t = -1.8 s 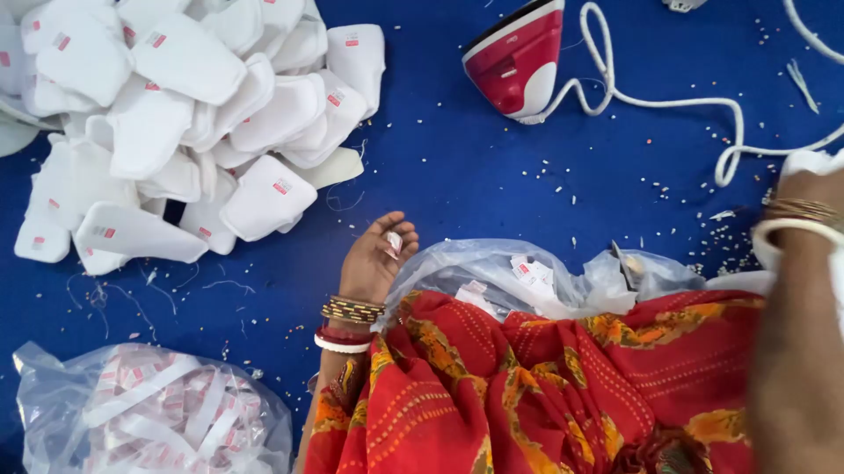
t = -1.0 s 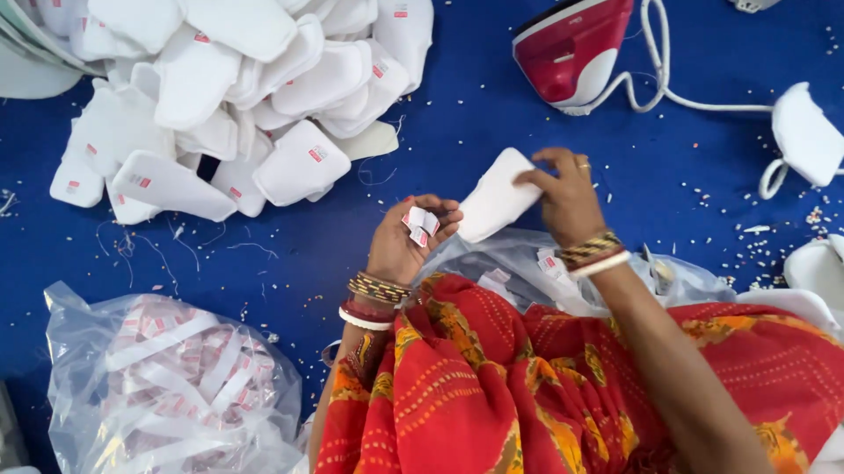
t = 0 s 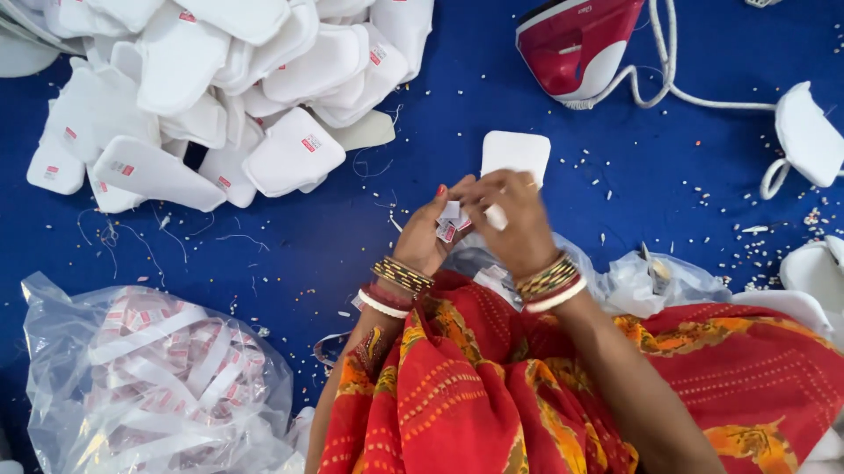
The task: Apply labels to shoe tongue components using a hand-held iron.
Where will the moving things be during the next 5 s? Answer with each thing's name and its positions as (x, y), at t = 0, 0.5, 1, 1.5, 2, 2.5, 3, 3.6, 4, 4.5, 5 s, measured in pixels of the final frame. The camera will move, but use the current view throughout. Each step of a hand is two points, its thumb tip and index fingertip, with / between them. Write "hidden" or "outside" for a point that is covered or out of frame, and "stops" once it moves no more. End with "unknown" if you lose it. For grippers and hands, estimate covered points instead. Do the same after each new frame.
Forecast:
red and white iron: (578, 47) (578, 47) (578, 47) (578, 47) (578, 47) (571, 34) (557, 134) (539, 150) (551, 169) (542, 11) (553, 46)
white shoe tongue: (512, 174) (512, 174) (512, 174) (508, 183) (505, 184) (510, 182) (509, 180) (505, 184) (506, 192) (423, 141) (207, 69)
bunch of small red and white labels: (451, 220) (464, 225) hidden hidden hidden hidden hidden hidden hidden hidden (369, 224)
left hand: (438, 185)/(472, 178) (455, 185)/(493, 185) (504, 193)/(504, 188) (507, 198)/(503, 183) (506, 198)/(507, 163) (505, 200)/(505, 161) (506, 197)/(506, 160) (498, 206)/(470, 192) (497, 209)/(473, 208) (397, 179)/(388, 180) (365, 214)/(372, 185)
right hand: (481, 201)/(480, 181) (476, 219)/(473, 199) (526, 177)/(522, 172) (521, 172)/(510, 166) (511, 145)/(508, 142) (567, 62)/(600, 32) (512, 144)/(558, 131) (499, 159)/(537, 142) (507, 177)/(546, 161) (525, 44)/(564, 33) (608, 116)/(638, 74)

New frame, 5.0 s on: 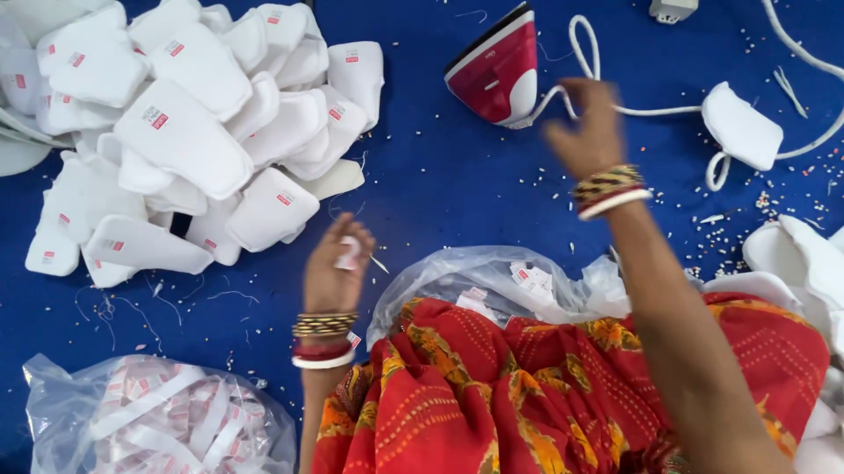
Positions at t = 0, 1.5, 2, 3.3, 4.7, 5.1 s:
red and white iron: (497, 72) (497, 72) (497, 72) (523, 129) (525, 64) (523, 71)
white shoe tongue: (741, 126) (741, 126) (479, 178) (481, 183) (211, 145) (126, 138)
bunch of small red and white labels: (348, 253) hidden hidden hidden (220, 247) (385, 235)
left hand: (342, 244)/(348, 216) (472, 206)/(479, 204) (487, 204)/(483, 167) (480, 214)/(470, 195) (206, 225)/(200, 206) (390, 227)/(391, 202)
right hand: (556, 125)/(576, 84) (507, 183)/(499, 178) (493, 162)/(487, 156) (488, 125)/(526, 114) (519, 84)/(542, 64) (682, 177)/(698, 151)

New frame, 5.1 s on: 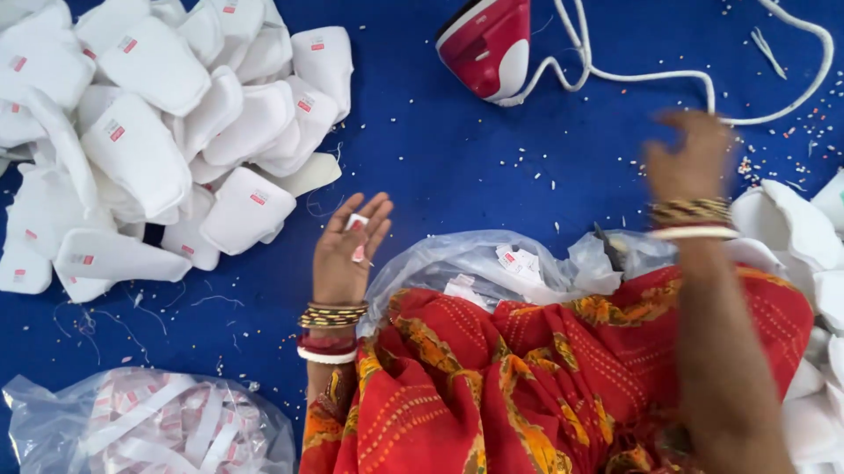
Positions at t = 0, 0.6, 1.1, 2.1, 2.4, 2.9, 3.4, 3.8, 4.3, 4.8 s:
red and white iron: (488, 50) (488, 50) (488, 50) (488, 50) (488, 50) (489, 48) (491, 129) (480, 117) (463, 140) (476, 138)
white shoe tongue: hidden (536, 176) (455, 185) (454, 191) (458, 190) (462, 188) (460, 188) (458, 189) (457, 193) (463, 195)
bunch of small red and white labels: (356, 234) (381, 229) (431, 223) hidden hidden hidden hidden hidden hidden hidden
left hand: (361, 225)/(360, 199) (398, 216)/(399, 212) (431, 222)/(421, 220) (453, 211)/(450, 187) (454, 208)/(453, 167) (455, 210)/(456, 165) (456, 211)/(456, 162) (454, 214)/(449, 191) (455, 214)/(429, 219) (455, 216)/(438, 222)
right hand: (655, 153)/(669, 126) (554, 184)/(572, 170) (439, 211)/(431, 205) (466, 170)/(454, 162) (454, 159)/(450, 150) (489, 87)/(527, 54) (447, 142)/(489, 117) (439, 131)/(477, 108) (424, 157)/(457, 135) (441, 147)/(474, 119)

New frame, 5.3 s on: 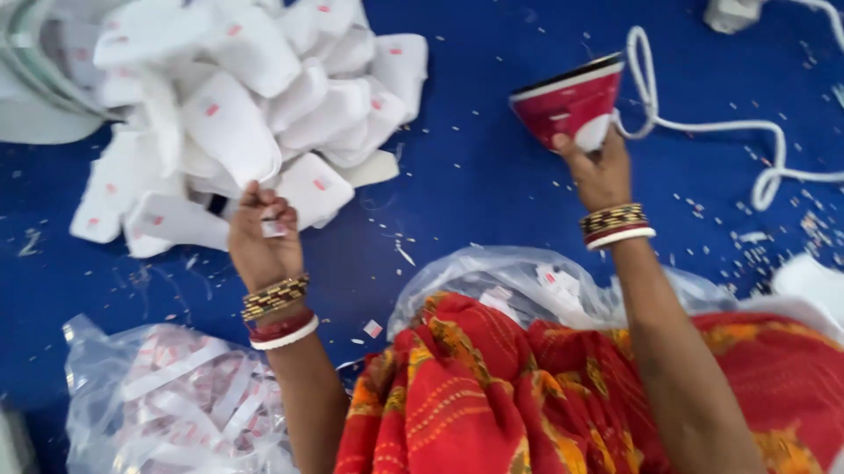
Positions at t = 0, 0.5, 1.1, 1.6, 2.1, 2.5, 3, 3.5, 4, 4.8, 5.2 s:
red and white iron: (570, 105) (571, 94) (571, 94) (571, 94) (571, 94) (571, 94) (571, 94) (571, 94) (571, 94) (525, 145) (511, 183)
white shoe tongue with green logo: hidden hidden (674, 226) (475, 196) (475, 192) (472, 177) (471, 180) (473, 181) (473, 177) (476, 182) (470, 195)
bunch of small red and white labels: (273, 226) (436, 226) (432, 221) (434, 214) hidden hidden hidden hidden hidden hidden hidden
left hand: (247, 197)/(248, 183) (441, 218)/(446, 201) (432, 212)/(440, 198) (431, 215)/(431, 209) (476, 224)/(467, 204) (488, 204)/(479, 185) (480, 203)/(474, 181) (481, 204)/(476, 178) (480, 203)/(481, 164) (473, 212)/(469, 196) (475, 221)/(454, 208)
right hand: (557, 136)/(577, 111) (757, 216)/(757, 216) (704, 219)/(700, 218) (469, 208)/(455, 188) (496, 199)/(488, 194) (506, 181)/(490, 171) (502, 160)/(490, 154) (498, 168)/(501, 168) (528, 166)/(554, 158) (488, 144)/(527, 125) (476, 185)/(510, 169)

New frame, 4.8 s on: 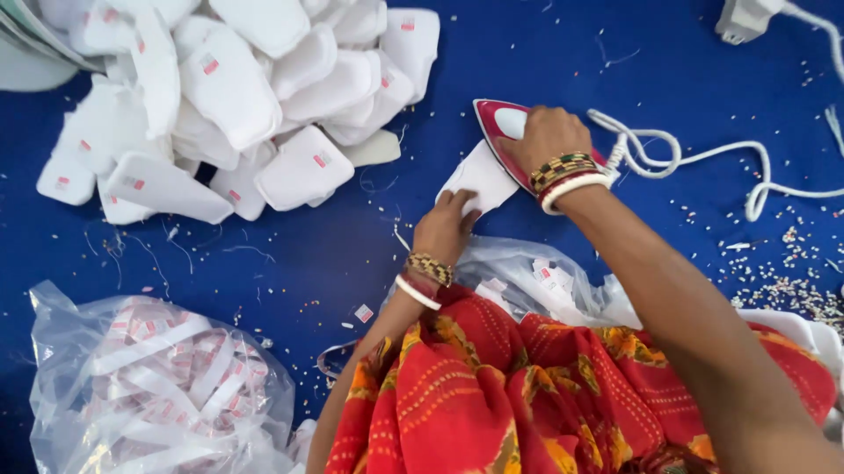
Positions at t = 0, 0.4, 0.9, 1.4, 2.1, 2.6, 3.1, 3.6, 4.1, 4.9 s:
red and white iron: (534, 147) (519, 184) (524, 204) (553, 133) (622, 180) stops
white shoe tongue with green logo: (481, 180) (473, 193) (468, 209) (479, 223) (51, 21) stops
white shoe tongue: hidden hidden hidden hidden hidden hidden (750, 318) (519, 226) (523, 215) (504, 222)
bunch of small red and white labels: hidden hidden hidden hidden hidden (472, 243) (473, 236) (451, 234) (478, 234) hidden
left hand: (477, 211)/(474, 194) (477, 219)/(456, 205) (477, 233)/(441, 206) (467, 250)/(445, 235) (342, 219)/(349, 187) (463, 240)/(470, 218) (468, 237)/(464, 216) (455, 235)/(468, 213) (479, 236)/(483, 207) (496, 237)/(502, 217)
right hand: (497, 143)/(537, 128) (483, 184)/(517, 170) (484, 203)/(511, 191) (529, 139)/(565, 128) (590, 229)/(623, 194) (745, 317)/(757, 320) (786, 295)/(793, 291) (534, 217)/(534, 206) (492, 247)/(498, 235) (516, 202)/(519, 200)

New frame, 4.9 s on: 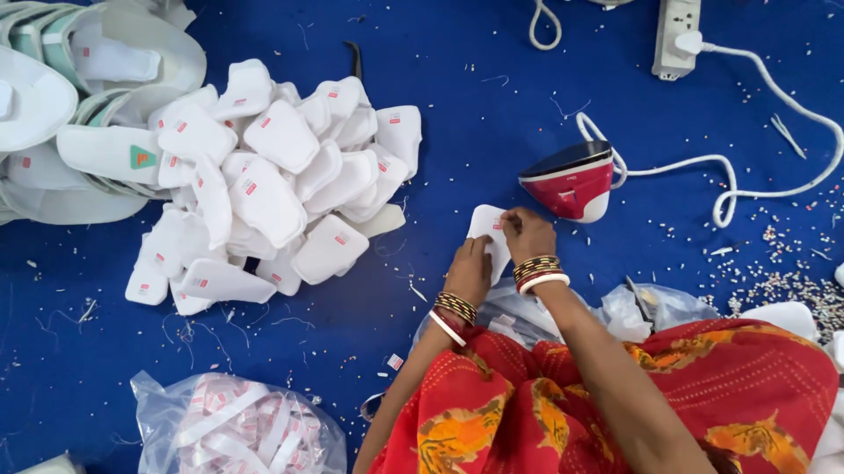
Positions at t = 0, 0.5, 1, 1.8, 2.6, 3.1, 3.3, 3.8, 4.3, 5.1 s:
red and white iron: (571, 183) (571, 183) (563, 166) (517, 185) (515, 236) (489, 110) (521, 115) (514, 128) stops
white shoe tongue: (489, 240) (485, 233) (488, 230) (486, 233) (482, 240) (416, 190) (327, 164) (268, 132) stops
left hand: (489, 255)/(491, 235) (489, 257)/(490, 218) (487, 256)/(485, 216) (482, 253)/(472, 250) (488, 259)/(458, 263) (403, 223)/(391, 233) (317, 215)/(314, 212) (424, 236)/(420, 218) (402, 229)/(436, 217) (405, 237)/(441, 216)
right hand: (501, 220)/(504, 218) (501, 215)/(507, 212) (563, 184)/(587, 164) (482, 189)/(507, 182) (484, 243)/(515, 221) (486, 129)/(512, 114) (516, 140)/(533, 118) (648, 207)/(649, 188) unknown

